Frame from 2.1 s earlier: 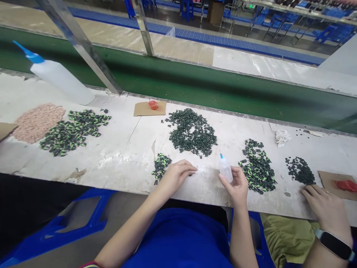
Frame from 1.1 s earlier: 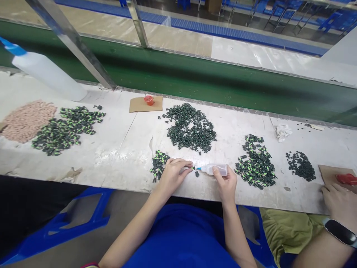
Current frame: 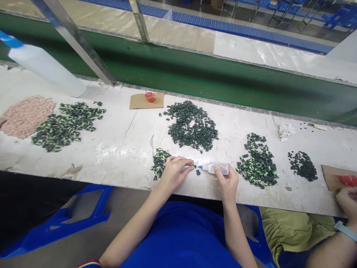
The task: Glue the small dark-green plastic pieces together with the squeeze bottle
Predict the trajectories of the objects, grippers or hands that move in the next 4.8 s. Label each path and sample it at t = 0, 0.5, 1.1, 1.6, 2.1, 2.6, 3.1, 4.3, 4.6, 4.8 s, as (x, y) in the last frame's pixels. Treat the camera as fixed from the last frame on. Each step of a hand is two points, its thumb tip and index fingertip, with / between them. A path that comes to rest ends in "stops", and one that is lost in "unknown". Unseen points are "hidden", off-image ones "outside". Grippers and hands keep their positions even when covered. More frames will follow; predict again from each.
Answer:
small clear squeeze bottle with blue tip: (216, 169) (216, 169) (217, 168) (224, 156) stops
small dark and lime-green plastic piece: (195, 167) (195, 166) (195, 166) (195, 166) (186, 162) (189, 159) (194, 164) (205, 175) (219, 177) (230, 175)
tiny dark-green plastic piece: hidden hidden hidden hidden (200, 149) (198, 157) (196, 164) (207, 175) (221, 177) (232, 175)
left hand: (192, 167)/(194, 164) (192, 167)/(194, 164) (192, 167)/(194, 164) (191, 166)/(194, 166) (183, 163)/(185, 161) (185, 161)/(189, 159) (192, 166)/(195, 164) (202, 178)/(206, 177) (217, 180)/(218, 168) (227, 177)/(227, 162)
right hand: (215, 165)/(216, 171) (215, 165)/(217, 172) (217, 165)/(218, 171) (217, 160)/(234, 156) (204, 153)/(199, 149) (199, 156)/(197, 158) (197, 165)/(198, 165) (204, 179)/(207, 171) (219, 180)/(222, 171) (233, 176)/(233, 169)

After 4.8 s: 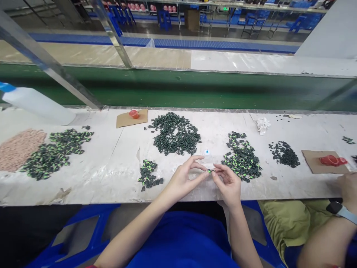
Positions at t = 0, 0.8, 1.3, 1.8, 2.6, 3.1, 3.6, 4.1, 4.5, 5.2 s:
small clear squeeze bottle with blue tip: (207, 156) (172, 158) (177, 157) (180, 155) (180, 155) (172, 158) (165, 165) (199, 165) (212, 166) (208, 163)
tiny dark-green plastic piece: hidden hidden hidden hidden hidden (113, 132) (113, 132) (121, 132) (161, 144) hidden
left hand: (206, 173)/(205, 159) (181, 163)/(177, 154) (182, 161)/(179, 152) (180, 179)/(184, 176) (170, 170)/(169, 171) (158, 172)/(157, 157) (156, 181)/(160, 161) (121, 131)/(126, 133) (160, 143)/(165, 143) (164, 170)/(164, 170)
right hand: (213, 172)/(213, 165) (184, 148)/(182, 133) (188, 169)/(188, 152) (182, 169)/(184, 149) (180, 159)/(184, 154) (168, 161)/(172, 156) (159, 171)/(161, 169) (196, 169)/(194, 162) (216, 164)/(207, 161) (210, 162)/(206, 158)

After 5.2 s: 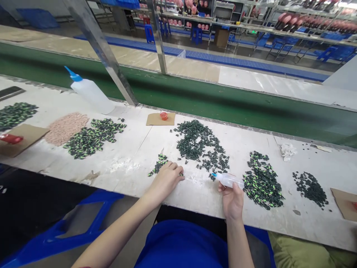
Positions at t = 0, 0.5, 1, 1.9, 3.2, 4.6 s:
small clear squeeze bottle with blue tip: (228, 180) (213, 180) (210, 180) (209, 180) (209, 181) (208, 190)
small dark and lime-green plastic piece: (182, 175) (191, 178) (191, 178) (191, 178) (191, 178) (194, 177)
left hand: (183, 177)/(182, 177) (188, 177)/(192, 174) (188, 177)/(190, 175) (189, 178)/(189, 175) (190, 178)/(190, 176) (194, 180)/(192, 175)
right hand: (233, 181)/(227, 176) (215, 176)/(214, 180) (210, 177)/(209, 181) (209, 177)/(209, 183) (210, 177)/(209, 183) (224, 180)/(220, 181)

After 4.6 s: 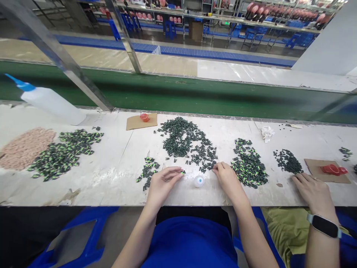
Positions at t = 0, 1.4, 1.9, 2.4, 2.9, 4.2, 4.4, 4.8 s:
small dark and lime-green plastic piece: (184, 172) (196, 161) (197, 162) (199, 163) (202, 165) (213, 167) hidden hidden
tiny dark-green plastic piece: (213, 169) (197, 161) (198, 162) (200, 162) (203, 164) (214, 166) hidden hidden
left hand: (183, 174)/(182, 170) (196, 165)/(193, 155) (197, 166)/(192, 154) (194, 162)/(196, 153) (197, 164)/(199, 156) (191, 162)/(197, 157) (162, 158)/(166, 156) (156, 163)/(158, 165)
right hand: (214, 169)/(211, 171) (197, 165)/(197, 163) (197, 166)/(199, 162) (199, 166)/(201, 159) (200, 167)/(205, 161) (212, 167)/(214, 165) (230, 166)/(231, 162) (197, 186)/(198, 173)

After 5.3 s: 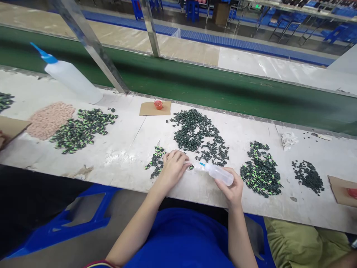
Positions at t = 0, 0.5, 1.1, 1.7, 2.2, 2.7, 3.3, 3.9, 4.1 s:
small clear squeeze bottle with blue tip: (219, 173) (215, 172) (210, 173) (210, 172) (211, 173) (210, 172) (206, 179) (203, 178) (203, 177)
left hand: (189, 162)/(189, 163) (189, 169)/(191, 165) (189, 169)/(189, 164) (189, 168)/(190, 163) (189, 169)/(189, 163) (189, 169)/(189, 164) (190, 171)/(191, 166) (190, 170)/(193, 169) (190, 168)/(194, 169)
right hand: (214, 177)/(217, 170) (213, 172)/(214, 170) (210, 171)/(208, 175) (209, 170)/(209, 175) (211, 170)/(210, 175) (210, 170)/(209, 176) (199, 183)/(211, 178) (195, 190)/(202, 173) (220, 166)/(216, 161)

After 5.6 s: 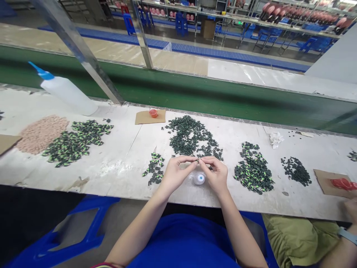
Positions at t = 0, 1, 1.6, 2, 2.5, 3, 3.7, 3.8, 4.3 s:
small dark and lime-green plastic piece: (198, 160) (214, 158) hidden hidden hidden hidden hidden hidden hidden
tiny dark-green plastic piece: (200, 159) (215, 157) hidden hidden hidden hidden hidden hidden hidden
left hand: (197, 163)/(199, 160) (196, 157)/(199, 148) (158, 165)/(166, 166) (184, 173)/(187, 175) stops
right hand: (200, 162)/(200, 164) (216, 160)/(214, 156) (197, 187)/(200, 172) (200, 183)/(205, 177) (206, 175)/(207, 176) stops

